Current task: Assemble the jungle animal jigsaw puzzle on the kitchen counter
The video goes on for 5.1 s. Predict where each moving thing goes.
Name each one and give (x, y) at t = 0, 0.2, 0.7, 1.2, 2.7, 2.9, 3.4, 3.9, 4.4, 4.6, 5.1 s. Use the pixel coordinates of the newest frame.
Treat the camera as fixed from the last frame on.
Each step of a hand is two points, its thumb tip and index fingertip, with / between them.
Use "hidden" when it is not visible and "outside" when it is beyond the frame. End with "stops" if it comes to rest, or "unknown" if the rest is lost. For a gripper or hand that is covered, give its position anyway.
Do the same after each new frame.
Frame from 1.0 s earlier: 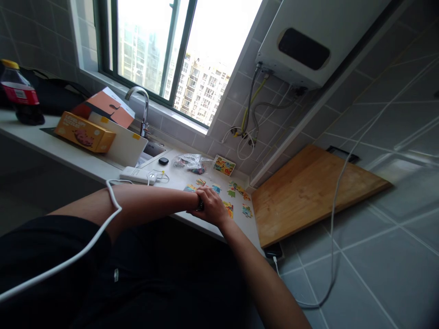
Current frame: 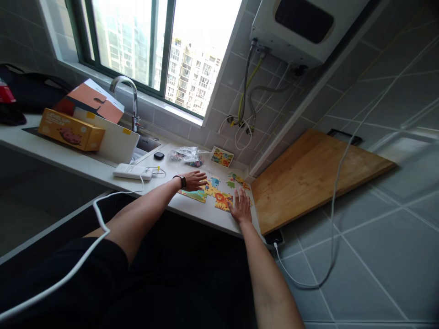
blue elephant puzzle piece: (247, 201) (247, 201) (247, 201) (245, 201) (235, 202) (235, 201) (236, 202) (227, 200) stops
left hand: (202, 188)/(206, 186) (198, 184)/(202, 180) (187, 180)/(187, 173) (184, 179)/(182, 171) (182, 175)/(179, 174) (183, 175)/(181, 174) (183, 175)/(182, 174) (183, 175)/(182, 174) (183, 176)/(181, 174) (183, 176)/(182, 174) (192, 176)/(194, 172)
right hand: (229, 201)/(234, 189) (234, 204)/(237, 196) (243, 202)/(249, 199) (241, 200)/(249, 199) (229, 201)/(236, 197) (230, 200)/(236, 199) (239, 199)/(241, 198) (232, 201)/(230, 199) stops

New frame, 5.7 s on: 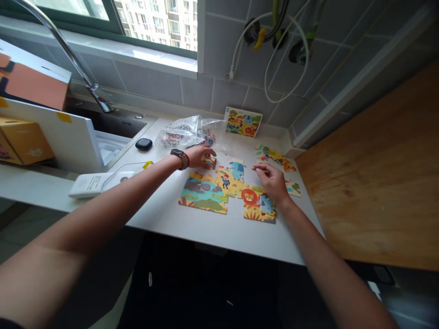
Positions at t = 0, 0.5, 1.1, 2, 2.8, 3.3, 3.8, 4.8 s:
orange animal puzzle piece: (289, 165) (289, 165) (289, 165) (286, 165) (297, 168) (234, 174) (216, 172) (213, 171)
left hand: (209, 166)/(214, 157) (209, 159)/(212, 155) (207, 152)/(211, 156) (213, 166)/(215, 161) (208, 151)/(213, 154) (208, 149)/(213, 158) (213, 170)/(215, 159) (208, 170)/(215, 159)
right hand: (257, 169)/(252, 167) (258, 170)/(254, 168) (255, 173)/(253, 172) (278, 165)/(279, 162) (294, 168)/(303, 162) (240, 174)/(237, 168) (226, 180)/(220, 174) (220, 188)/(215, 176)

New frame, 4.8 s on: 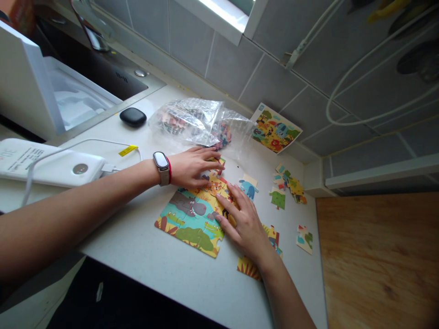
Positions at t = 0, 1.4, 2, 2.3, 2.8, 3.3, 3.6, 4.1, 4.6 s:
tree trunk puzzle piece: (217, 166) (216, 167) (213, 163) (217, 164) (229, 173) (213, 160) stops
left hand: (210, 184)/(223, 170) (211, 187)/(220, 179) (210, 166)/(221, 160) (211, 167)/(226, 159) (223, 177)/(237, 172) (209, 164)/(221, 159) (207, 163)/(219, 160) (209, 162)/(221, 158) (213, 157)/(221, 160)

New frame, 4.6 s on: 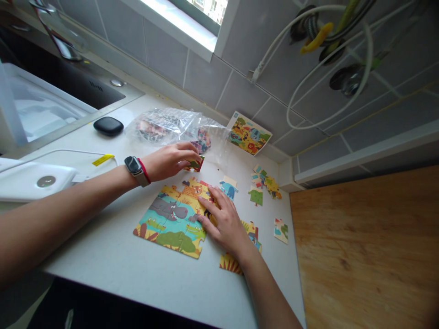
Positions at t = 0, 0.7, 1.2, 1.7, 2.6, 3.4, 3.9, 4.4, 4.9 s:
tree trunk puzzle piece: (194, 163) (215, 204) (253, 210) (256, 211) (256, 214) stops
left hand: (192, 162)/(200, 164) (213, 195)/(218, 198) (244, 199)/(257, 197) (247, 213)/(252, 209) (246, 215)/(255, 204) (247, 215)/(255, 206) (247, 218)/(253, 206) stops
right hand: (200, 217)/(197, 199) (238, 205)/(237, 188) (260, 209)/(257, 199) (261, 212)/(259, 205) (261, 210)/(262, 210) (258, 210)/(258, 212) (259, 211)/(259, 214) (258, 209)/(256, 213) (261, 206)/(258, 214)

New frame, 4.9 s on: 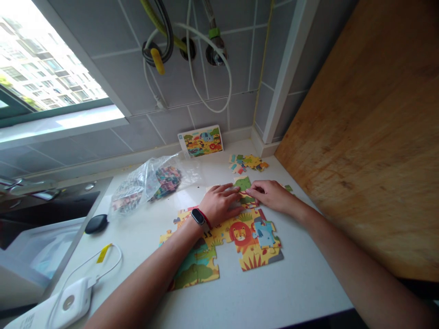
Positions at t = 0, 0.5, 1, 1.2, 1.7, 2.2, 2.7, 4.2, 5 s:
yellow and brown puzzle piece: (261, 165) (261, 165) (261, 165) (261, 165) (261, 165) (261, 165) (261, 165) (260, 166) (288, 165)
left hand: (243, 208)/(242, 197) (247, 212)/(243, 200) (247, 210)/(242, 199) (247, 211)/(242, 199) (248, 211)/(244, 198) (246, 209)/(244, 199) (247, 212)/(245, 207) (241, 200)/(239, 191) (200, 170)/(219, 179)
right hand: (246, 190)/(252, 198) (247, 195)/(251, 198) (252, 202)/(251, 202) (252, 203)/(251, 202) (253, 202)/(251, 202) (252, 203)/(250, 201) (251, 203)/(248, 205) (253, 176)/(252, 171) (278, 170)/(283, 164)

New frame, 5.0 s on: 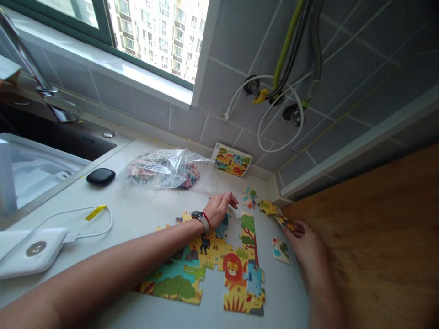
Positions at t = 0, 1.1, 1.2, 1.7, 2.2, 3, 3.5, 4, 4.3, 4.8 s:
yellow and brown puzzle piece: (288, 224) (189, 225) (177, 218) (172, 218) (175, 215) stops
left hand: (231, 189)/(237, 204) (185, 213)/(189, 206) (183, 209)/(186, 208) (177, 206)/(176, 203) (176, 222)/(182, 202) (178, 222)/(177, 205) (177, 222)/(178, 206) (179, 221)/(180, 210) (192, 237)/(202, 213) (196, 266)/(211, 231)
right hand: (284, 225)/(288, 222) (194, 235)/(197, 233) (194, 239)/(196, 237) (193, 243)/(191, 243) (192, 246)/(190, 243) (190, 250)/(188, 244) (190, 251)/(187, 246) (189, 251)/(187, 245) (174, 266)/(183, 231) (181, 260)/(184, 230)

